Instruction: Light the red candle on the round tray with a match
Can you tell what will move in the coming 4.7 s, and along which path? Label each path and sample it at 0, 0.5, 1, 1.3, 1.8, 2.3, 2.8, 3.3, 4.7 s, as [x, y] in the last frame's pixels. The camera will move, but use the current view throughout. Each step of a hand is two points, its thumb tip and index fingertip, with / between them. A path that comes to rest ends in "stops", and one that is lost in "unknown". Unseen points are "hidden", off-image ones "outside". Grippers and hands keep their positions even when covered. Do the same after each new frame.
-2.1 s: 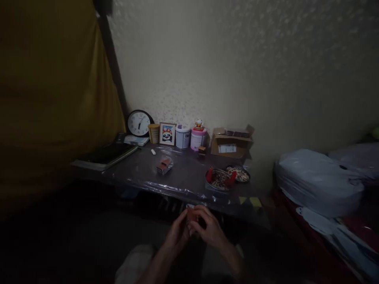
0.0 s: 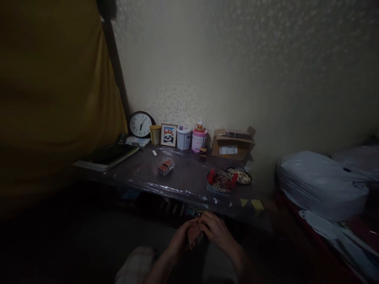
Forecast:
small reddish-brown matchbox: [194, 231] [194, 232] [195, 234] [195, 233] [195, 231] [193, 226] [187, 219] [189, 221] [196, 218]
left hand: [194, 223]/[201, 219] [195, 222]/[202, 221] [195, 223]/[201, 222] [194, 224]/[200, 220] [194, 222]/[199, 219] [190, 217]/[197, 213] [184, 212]/[189, 207] [186, 214]/[190, 212] [195, 221]/[194, 212]
right hand: [201, 223]/[199, 228] [202, 224]/[199, 227] [201, 226]/[200, 229] [203, 225]/[202, 228] [203, 224]/[199, 228] [204, 212]/[204, 215] [191, 228]/[192, 212] [190, 229]/[191, 214] [198, 220]/[197, 215]

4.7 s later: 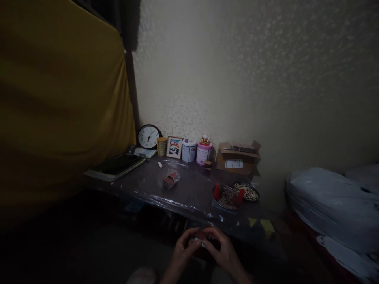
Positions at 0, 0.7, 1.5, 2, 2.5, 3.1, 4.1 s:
small reddish-brown matchbox: [201, 237] [200, 237] [200, 234] [202, 234] [206, 226] [199, 232] [178, 235]
wooden matchstick: hidden hidden [207, 228] [209, 230] [216, 227] [238, 219] [240, 199]
left hand: [200, 240]/[199, 231] [201, 241]/[200, 232] [196, 236]/[197, 231] [199, 234]/[201, 231] [203, 227]/[205, 225] [198, 232]/[200, 229] [178, 235]/[181, 235]
right hand: [204, 240]/[203, 234] [205, 241]/[203, 234] [212, 229]/[208, 230] [211, 229]/[208, 231] [223, 228]/[218, 228] [246, 223]/[242, 224] [247, 203]/[243, 203]

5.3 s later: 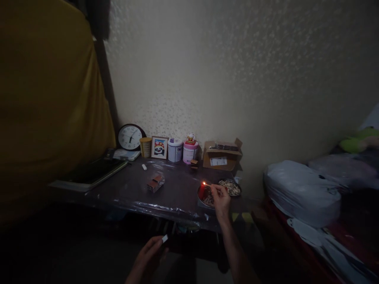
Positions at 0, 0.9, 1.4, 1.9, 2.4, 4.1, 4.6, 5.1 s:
small reddish-brown matchbox: [163, 240] [164, 239] [164, 239] [164, 239] [164, 239] hidden hidden [193, 225]
wooden matchstick: [208, 185] [206, 184] [206, 184] [208, 184] [206, 184] [240, 191] [237, 185] hidden
right hand: [212, 187]/[212, 187] [210, 186]/[209, 186] [210, 186]/[210, 186] [211, 185]/[211, 186] [210, 186]/[209, 186] [242, 191]/[242, 193] [240, 185]/[240, 185] [206, 216]/[204, 221]

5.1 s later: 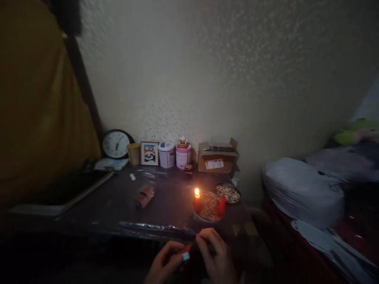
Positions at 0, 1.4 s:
small reddish-brown matchbox: [186, 253] [178, 256]
right hand: [202, 238]/[200, 244] [186, 257]/[185, 254]

